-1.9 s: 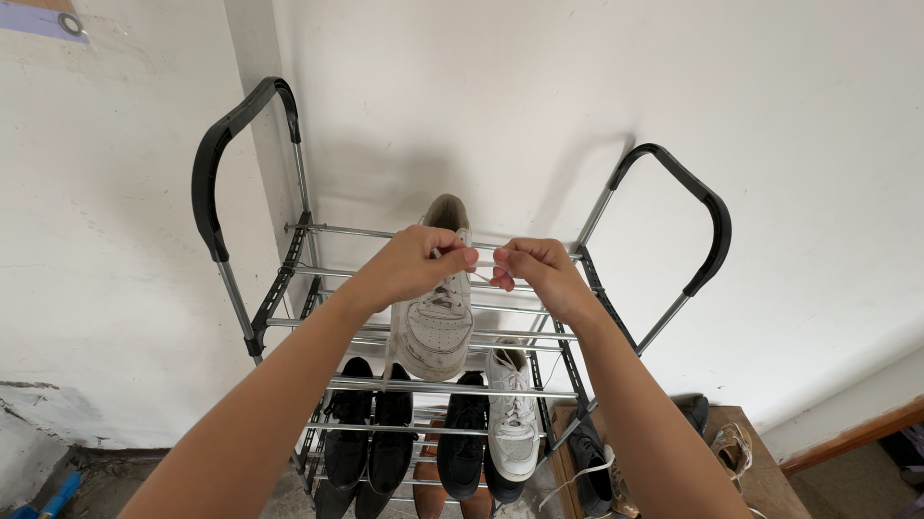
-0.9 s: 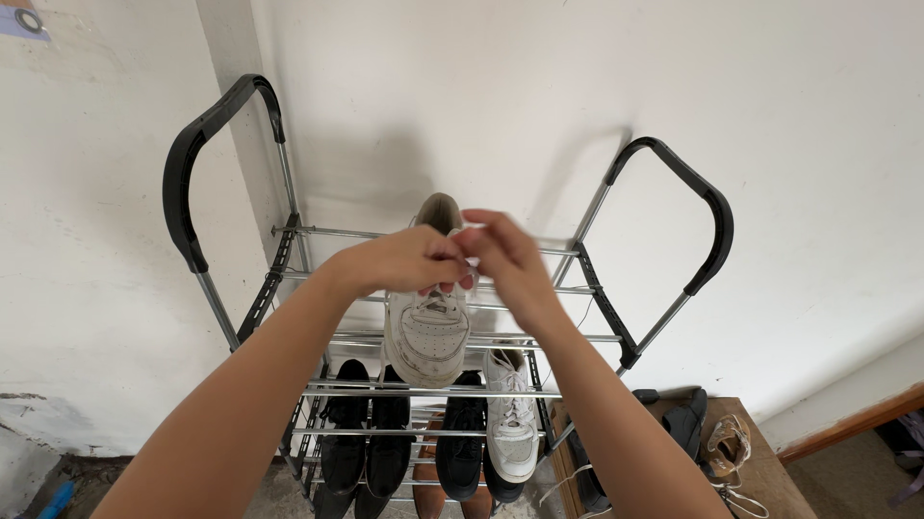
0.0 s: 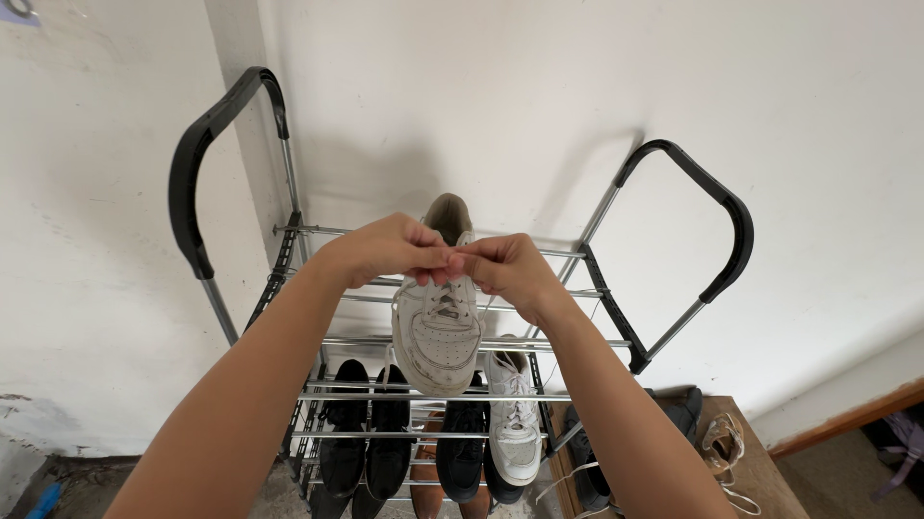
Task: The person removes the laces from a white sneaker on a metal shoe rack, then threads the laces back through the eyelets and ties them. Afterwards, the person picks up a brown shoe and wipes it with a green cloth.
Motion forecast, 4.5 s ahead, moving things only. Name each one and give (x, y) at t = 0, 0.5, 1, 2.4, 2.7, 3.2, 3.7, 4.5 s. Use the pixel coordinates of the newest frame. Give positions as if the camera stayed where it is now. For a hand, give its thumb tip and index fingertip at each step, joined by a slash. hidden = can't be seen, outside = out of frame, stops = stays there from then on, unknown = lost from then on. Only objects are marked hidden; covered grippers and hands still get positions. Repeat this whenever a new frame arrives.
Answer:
worn white sneaker: (439, 303) (439, 303) (446, 304) (457, 295) (460, 294) (451, 294) stops
white shoelace: (449, 281) (449, 271) (449, 279) (462, 279) (435, 253) (451, 276) (443, 271) (450, 259)
left hand: (454, 257)/(448, 273) (444, 245)/(415, 259) (433, 241)/(423, 265) (442, 259)/(431, 256) (327, 194)/(333, 207) (436, 265)/(426, 255) (435, 259)/(436, 242) (441, 262)/(441, 249)
right hand: (456, 261)/(448, 263) (454, 257)/(448, 262) (452, 264)/(451, 262) (478, 235)/(464, 245) (487, 232)/(469, 245) (464, 281)/(469, 260) (452, 277)/(448, 255) (458, 271)/(459, 256)

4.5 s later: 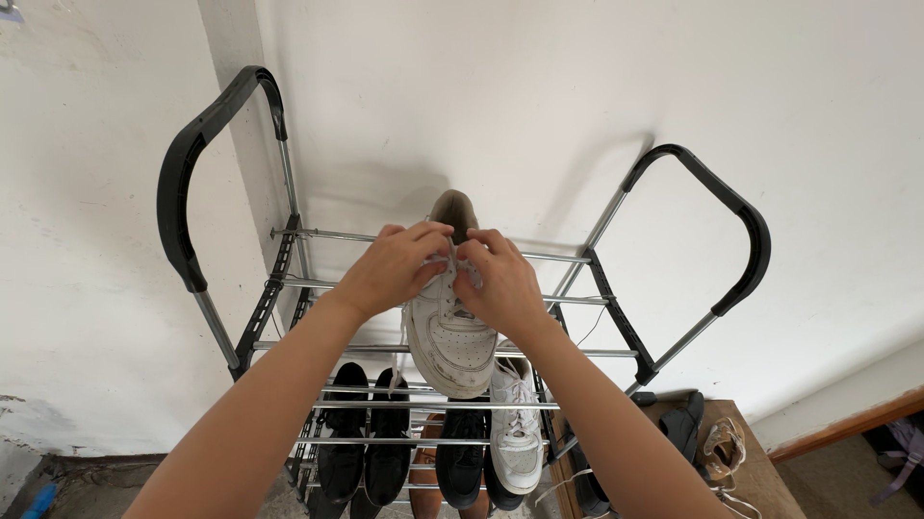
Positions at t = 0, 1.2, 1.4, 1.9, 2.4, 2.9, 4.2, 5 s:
white shoelace: (453, 265) (436, 264) (439, 268) (436, 270) (426, 256) (473, 274) (494, 275) (451, 277)
left hand: (443, 269)/(444, 255) (401, 255)/(381, 274) (426, 259)/(418, 258) (424, 273)/(419, 266) (408, 246)/(413, 223) (451, 253)/(466, 234) (500, 247)/(494, 251) (440, 177)/(441, 178)
right hand: (461, 278)/(462, 262) (479, 243)/(462, 235) (484, 243)/(472, 231) (446, 280)/(441, 256) (436, 273)/(439, 262) (479, 261)/(472, 250) (504, 253)/(500, 247) (493, 212)/(486, 208)

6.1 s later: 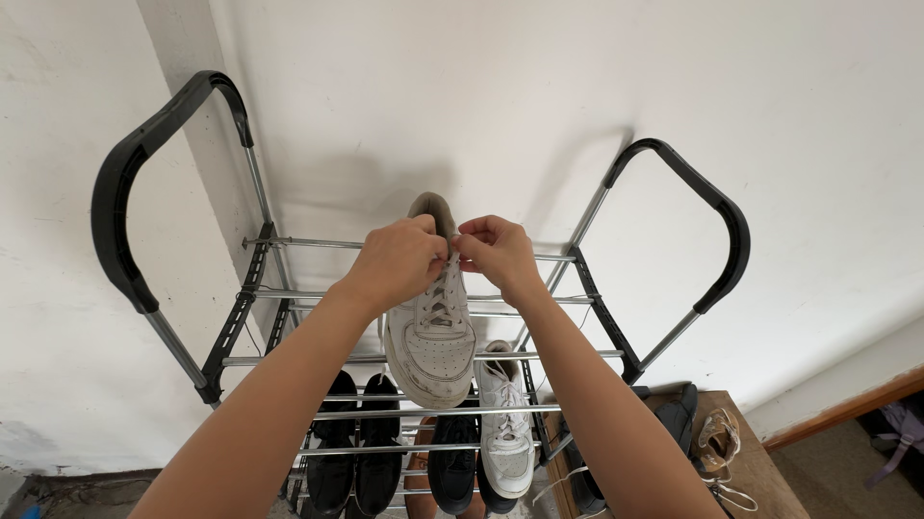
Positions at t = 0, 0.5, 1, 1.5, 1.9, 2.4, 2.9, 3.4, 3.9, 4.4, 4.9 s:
white shoelace: (443, 281) (442, 284) (466, 268) (438, 277) (439, 280) (439, 296) (443, 299) (442, 279) (439, 288) (439, 287) (464, 288)
left hand: (438, 262)/(436, 264) (441, 266)/(439, 262) (427, 229)/(441, 259) (419, 279)/(411, 268) (414, 270)/(412, 261) (433, 293)/(442, 271) (439, 286)/(443, 278) (433, 261)/(437, 265) (434, 273)/(436, 263) (439, 269)/(442, 270) (425, 234)/(433, 227)
right hand: (457, 239)/(460, 235) (459, 264)/(457, 260) (648, 210)/(640, 208) (461, 271)/(468, 273) (484, 263)/(482, 265) (462, 266)/(450, 245) (467, 268)/(458, 246) (459, 271)/(467, 246) (461, 274)/(458, 262) (460, 270)/(464, 269) (465, 263)/(467, 278)

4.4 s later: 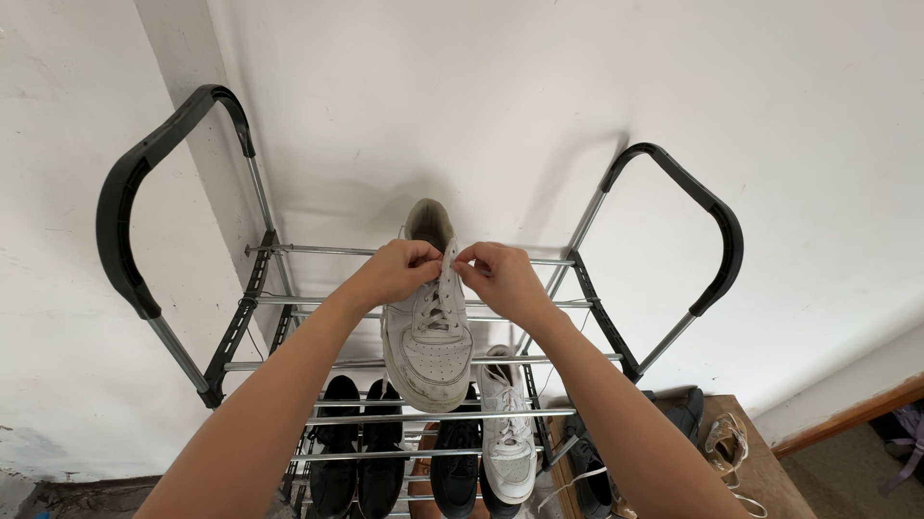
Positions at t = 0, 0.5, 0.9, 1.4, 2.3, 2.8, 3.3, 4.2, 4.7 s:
worn white sneaker: (429, 310) (428, 309) (427, 307) (434, 319) (434, 332) (437, 314) (440, 321) stops
white shoelace: (439, 287) (464, 288) (470, 281) (485, 282) (470, 298) (416, 239) (400, 237) (444, 291) (450, 282)
left hand: (439, 269)/(442, 271) (425, 235)/(432, 228) (428, 243)/(422, 244) (458, 273)/(467, 269) (463, 283)/(483, 280) (350, 197)/(367, 190) (312, 160)/(331, 155) (412, 273)/(414, 252) (432, 287)/(427, 300)
right hand: (460, 270)/(464, 269) (465, 263)/(467, 278) (474, 265)/(467, 278) (507, 294)/(496, 285) (469, 294)/(449, 284) (468, 274)/(461, 270) (478, 253)/(459, 239) (446, 275)/(441, 277) (469, 262)/(469, 282)

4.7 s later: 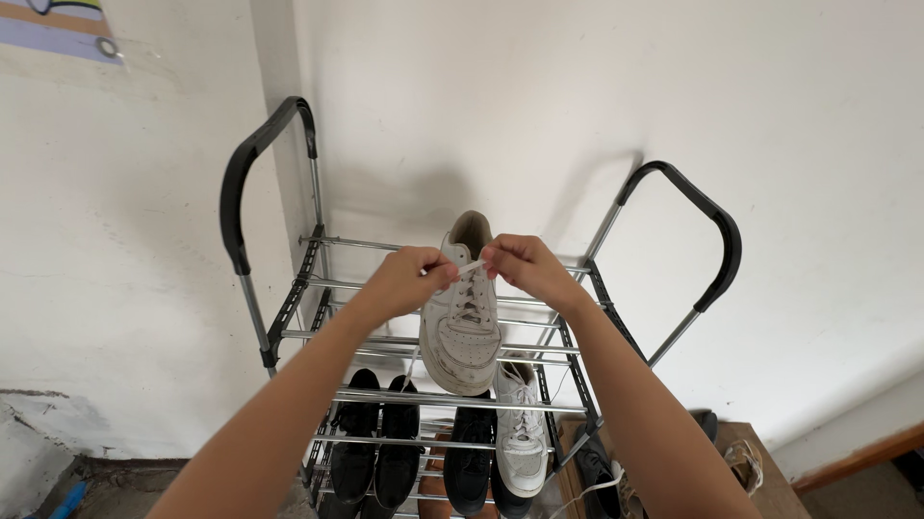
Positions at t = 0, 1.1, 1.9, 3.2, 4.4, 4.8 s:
left hand: (455, 271)/(449, 284) (405, 225)/(425, 227) (446, 233)/(455, 230) (450, 241)/(445, 239) (438, 246)/(432, 254) (322, 126)/(334, 141)
right hand: (489, 252)/(487, 271) (496, 239)/(492, 226) (461, 275)/(459, 261) (475, 247)/(476, 250) (463, 255)/(460, 255) (489, 219)/(472, 251)

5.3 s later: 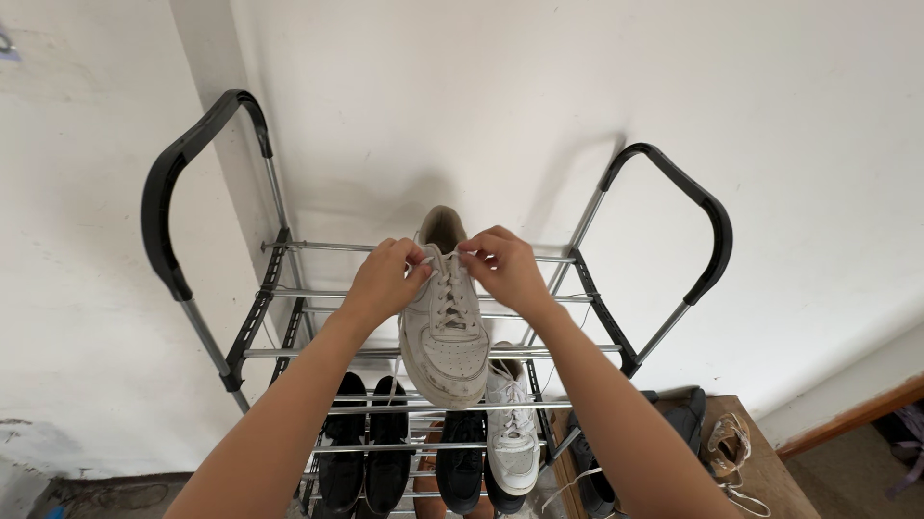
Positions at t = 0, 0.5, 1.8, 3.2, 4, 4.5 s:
white shoelace: (449, 271) (438, 266) (457, 272) (440, 275) (454, 302) (575, 324)
left hand: (427, 268)/(419, 263) (396, 237)/(399, 243) (436, 245)/(431, 255) (429, 274)/(425, 279) (421, 313)/(431, 300) (546, 327)/(551, 315)
right hand: (463, 256)/(461, 248) (470, 231)/(454, 234) (463, 253)/(463, 271) (457, 279)/(447, 263) (469, 291)/(455, 270) (584, 323)/(567, 314)

